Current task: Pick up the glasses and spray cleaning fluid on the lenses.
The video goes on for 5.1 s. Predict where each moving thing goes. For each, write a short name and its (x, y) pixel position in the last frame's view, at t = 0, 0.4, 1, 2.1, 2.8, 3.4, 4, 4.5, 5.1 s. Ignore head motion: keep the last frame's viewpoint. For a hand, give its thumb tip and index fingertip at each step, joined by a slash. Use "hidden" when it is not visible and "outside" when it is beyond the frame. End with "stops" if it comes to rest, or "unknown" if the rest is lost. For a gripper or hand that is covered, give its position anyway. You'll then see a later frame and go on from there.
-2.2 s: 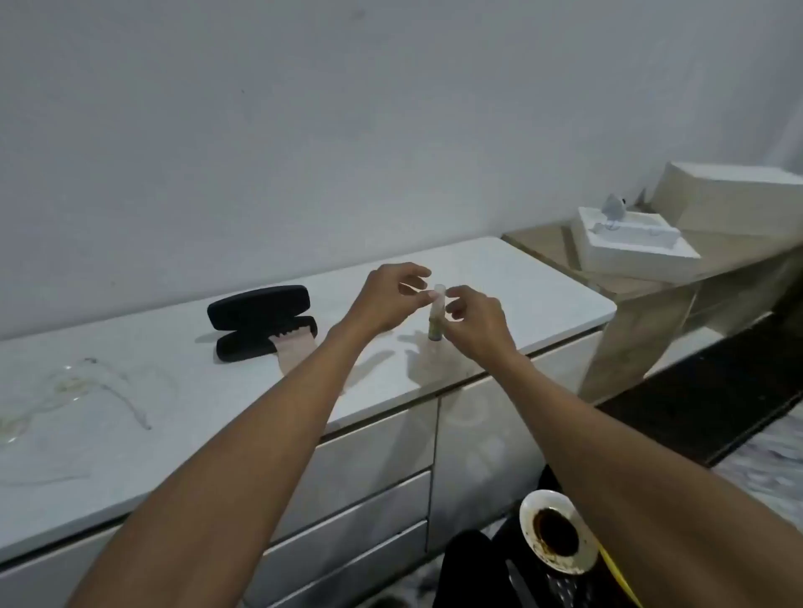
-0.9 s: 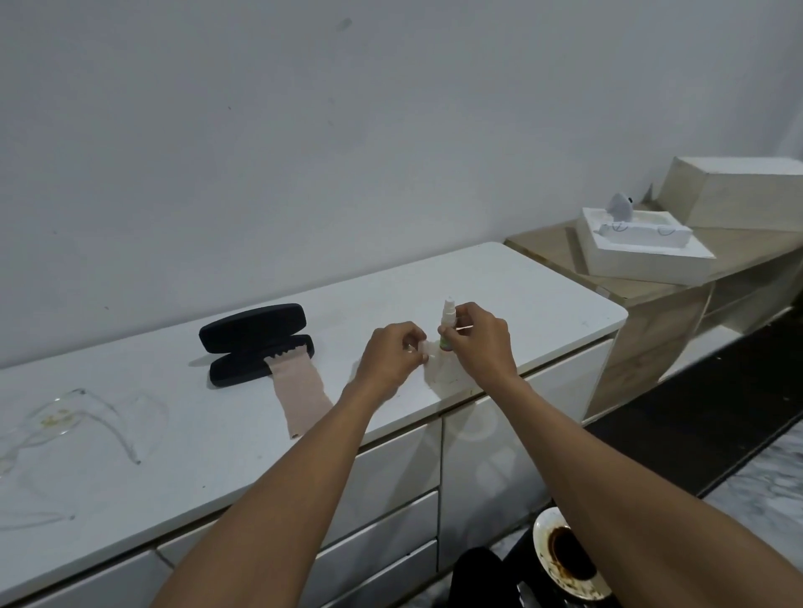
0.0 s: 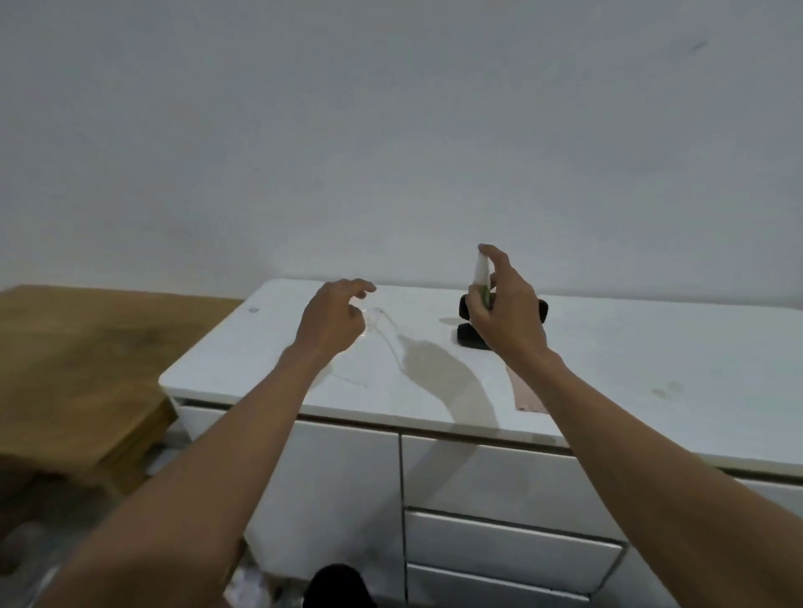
small spray bottle with green label: (482, 281) (421, 308) (439, 308) (433, 291) (426, 272) (423, 272) (408, 271) (391, 279) (425, 279)
clear-framed glasses: (368, 320) (368, 320) (339, 310) (391, 265) (391, 269) (396, 267) (393, 269) (397, 268) (388, 267)
left hand: (344, 313)/(370, 290) (306, 352)/(313, 332) (313, 319)/(320, 310) (352, 273)/(350, 267) (356, 275)/(353, 270) (361, 276)/(359, 270) (359, 274)/(356, 268) stops
right hand: (479, 288)/(484, 248) (418, 316)/(419, 278) (438, 316)/(439, 282) (426, 294)/(423, 261) (426, 273)/(422, 244) (426, 274)/(420, 249) (410, 271)/(405, 246) (393, 278)/(387, 256) (421, 271)/(423, 250)

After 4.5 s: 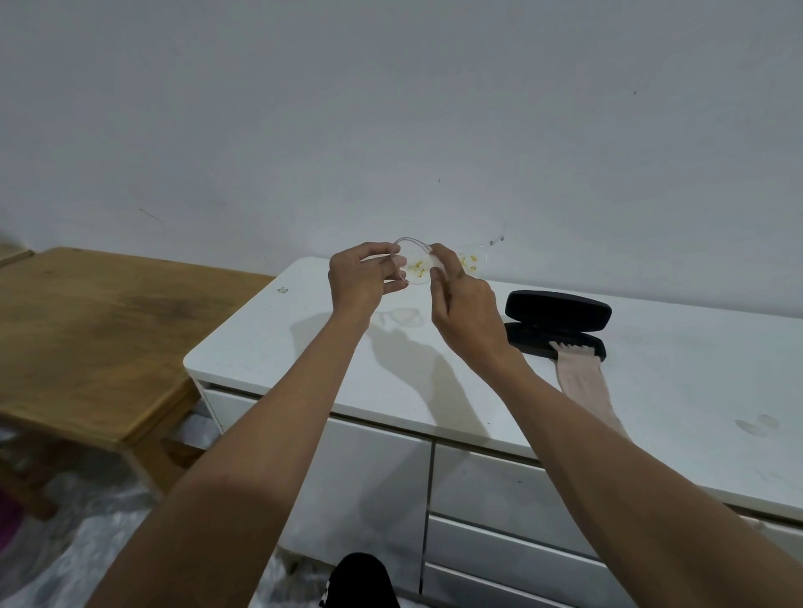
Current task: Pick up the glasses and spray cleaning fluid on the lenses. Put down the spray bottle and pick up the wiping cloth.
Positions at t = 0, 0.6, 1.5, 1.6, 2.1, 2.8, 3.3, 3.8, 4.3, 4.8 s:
small spray bottle with green label: (439, 272) (478, 275) (497, 287) (495, 287) (451, 289) (488, 299) (723, 340) outside outside outside
clear-framed glasses: (445, 259) (436, 258) (450, 250) (451, 250) (453, 253) (446, 253) (535, 291) (621, 321) (601, 318) (564, 315)
left hand: (401, 264)/(398, 256) (396, 264)/(392, 255) (407, 255)/(403, 246) (407, 256)/(403, 247) (412, 255)/(407, 247) (406, 262)/(402, 252) (492, 296)/(489, 285) (567, 321)/(567, 313) (552, 319)/(552, 310) (520, 322)/(517, 311)
right hand: (441, 271)/(435, 245) (474, 265)/(477, 240) (494, 270)/(490, 256) (493, 271)/(490, 256) (449, 269)/(444, 258) (492, 281)/(486, 272) (714, 331)/(743, 318) outside (691, 373)/(697, 353) (582, 414)/(579, 392)

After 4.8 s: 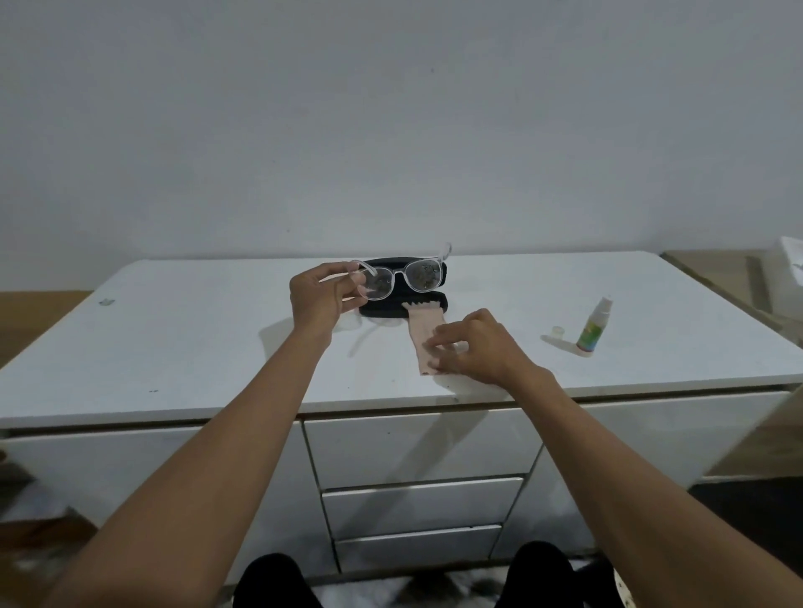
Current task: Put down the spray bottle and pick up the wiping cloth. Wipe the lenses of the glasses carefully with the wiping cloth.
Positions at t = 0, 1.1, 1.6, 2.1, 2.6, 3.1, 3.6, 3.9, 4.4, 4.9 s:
clear-framed glasses: (399, 275) (389, 273) (391, 259) (388, 247) (380, 251) (386, 246) (387, 245) (378, 258) (393, 238) (374, 252)
pale pink wiping cloth: (428, 337) (431, 297) (412, 260) (405, 249) (403, 255) (406, 245) (399, 241) (405, 276) (404, 230) (399, 277)
left hand: (363, 287)/(358, 277) (348, 285)/(347, 275) (349, 268)/(343, 259) (343, 260)/(340, 249) (334, 271)/(330, 258) (342, 262)/(337, 252) (345, 266)/(341, 255) (328, 273)/(329, 262) (342, 258)/(345, 247) (321, 264)/(323, 253)
right hand: (429, 358)/(426, 340) (441, 286)/(446, 293) (420, 243)/(410, 255) (410, 240)/(418, 230) (402, 249)/(404, 240) (416, 239)/(415, 226) (407, 231)/(408, 224) (412, 260)/(411, 259) (410, 226)/(414, 217) (408, 265)/(409, 261)

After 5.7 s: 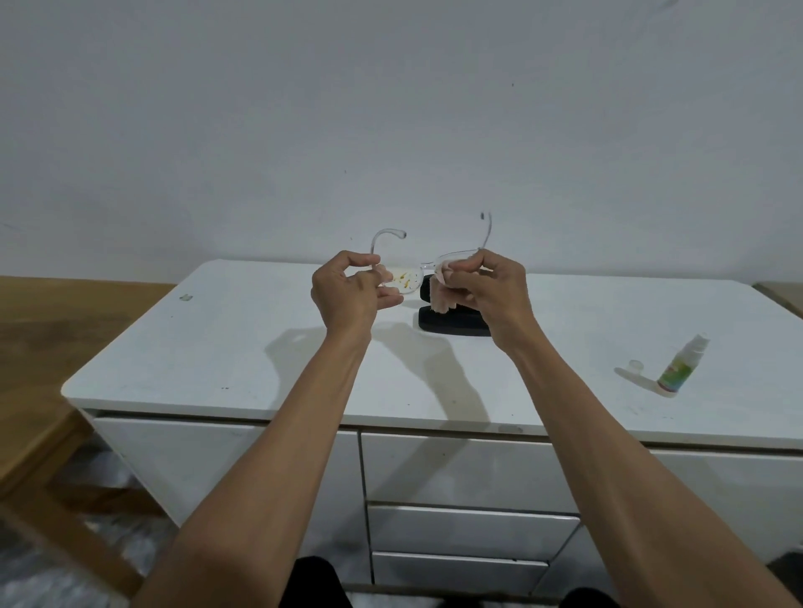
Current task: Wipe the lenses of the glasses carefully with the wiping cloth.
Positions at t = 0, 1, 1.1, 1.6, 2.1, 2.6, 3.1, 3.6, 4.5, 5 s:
clear-framed glasses: (427, 271) (442, 264) (447, 264) (439, 248) (435, 261) (424, 276) (427, 271) (425, 262) (411, 239) (420, 235)
pale pink wiping cloth: (442, 290) (408, 279) (411, 274) (407, 265) (409, 280) (404, 300) (401, 292) (395, 284) (386, 254) (403, 250)
left hand: (374, 281)/(379, 269) (387, 279)/(394, 272) (389, 279)/(397, 271) (392, 271)/(396, 264) (387, 278)/(389, 271) (375, 298)/(382, 285) (376, 292)/(382, 282) (384, 279)/(384, 273) (373, 261)/(371, 254) (378, 264)/(377, 258)
right hand: (445, 281)/(459, 289) (420, 279)/(419, 277) (421, 276)/(420, 271) (407, 264)/(413, 255) (418, 271)/(417, 268) (406, 284)/(406, 285) (411, 285)/(405, 279) (398, 274)/(396, 271) (385, 260)/(384, 254) (407, 251)/(407, 249)

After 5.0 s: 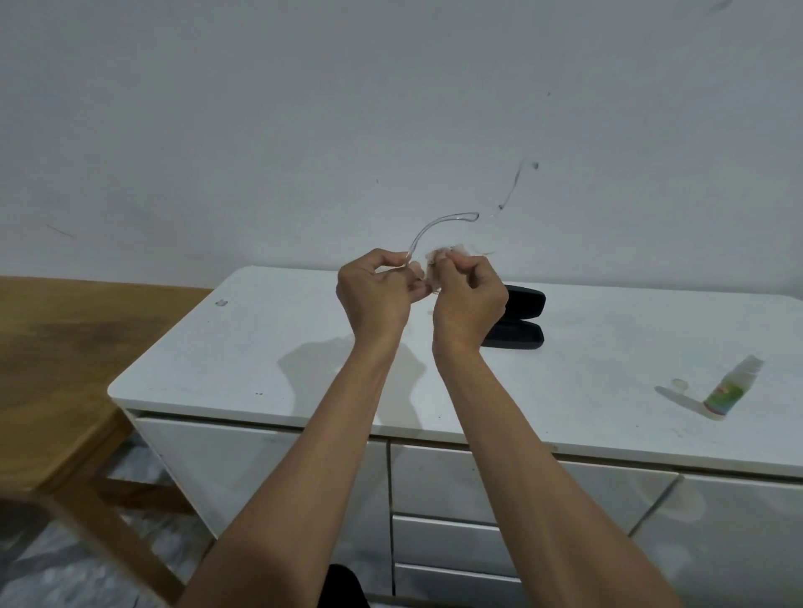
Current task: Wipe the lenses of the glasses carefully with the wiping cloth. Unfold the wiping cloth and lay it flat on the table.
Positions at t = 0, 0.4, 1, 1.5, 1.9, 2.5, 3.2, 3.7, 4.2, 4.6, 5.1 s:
clear-framed glasses: (454, 247) (448, 236) (432, 260) (403, 233) (344, 305) (340, 323) stops
pale pink wiping cloth: (438, 262) (425, 251) (416, 296) (434, 281) (453, 299) (437, 301) (546, 285) (559, 288) (563, 286) (538, 299) (522, 294)
left hand: (412, 276)/(412, 270) (416, 263)/(411, 261) (387, 286)/(384, 281) (338, 259)/(342, 255) (300, 318)/(309, 318) (281, 342)/(289, 305) (516, 272)/(514, 274) (541, 240)/(536, 248) (509, 268)/(514, 259) (468, 260)/(471, 261) (461, 267)/(464, 269)
right hand: (442, 263)/(442, 261) (420, 259)/(425, 255) (415, 287)/(413, 288) (444, 273)/(442, 275) (462, 293)/(463, 302) (450, 293)/(449, 294) (534, 260)/(530, 265) (536, 253)/(543, 247) (555, 249)/(555, 251) (556, 257)/(551, 259) (556, 271)/(548, 273)

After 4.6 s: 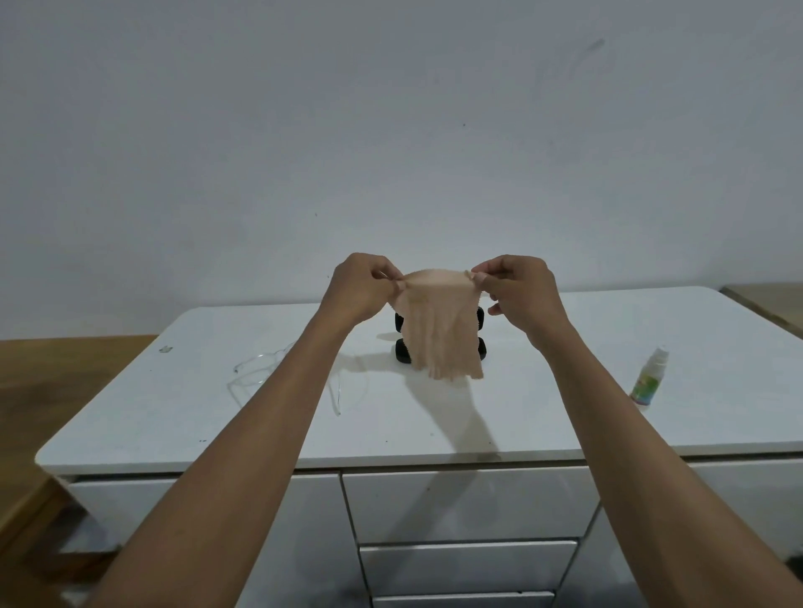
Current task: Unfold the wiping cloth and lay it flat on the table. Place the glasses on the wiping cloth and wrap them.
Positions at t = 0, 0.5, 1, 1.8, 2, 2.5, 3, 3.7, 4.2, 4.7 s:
clear-framed glasses: (274, 361) (274, 361) (274, 361) (274, 361) (274, 361) (274, 361) (274, 361) (274, 361) (271, 357) (371, 368)
pale pink wiping cloth: (440, 322) (429, 320) (429, 396) (428, 418) (428, 417) (427, 413) (430, 413) (423, 415) stops
left hand: (398, 285)/(401, 285) (394, 292)/(396, 294) (398, 410)/(404, 409) (420, 395)/(410, 372) (418, 395)/(401, 380) (421, 393)/(388, 391) (433, 421)/(395, 402) (252, 389)/(285, 366) (239, 387)/(247, 379) (339, 335)/(334, 330)
right hand: (477, 275)/(474, 277) (482, 287)/(474, 290) (482, 388)/(474, 391) (460, 380)/(446, 374) (455, 383)/(448, 374) (442, 391)/(448, 364) (460, 444)/(455, 377) (363, 378)/(344, 360) (345, 362)/(331, 357) (431, 323)/(426, 316)

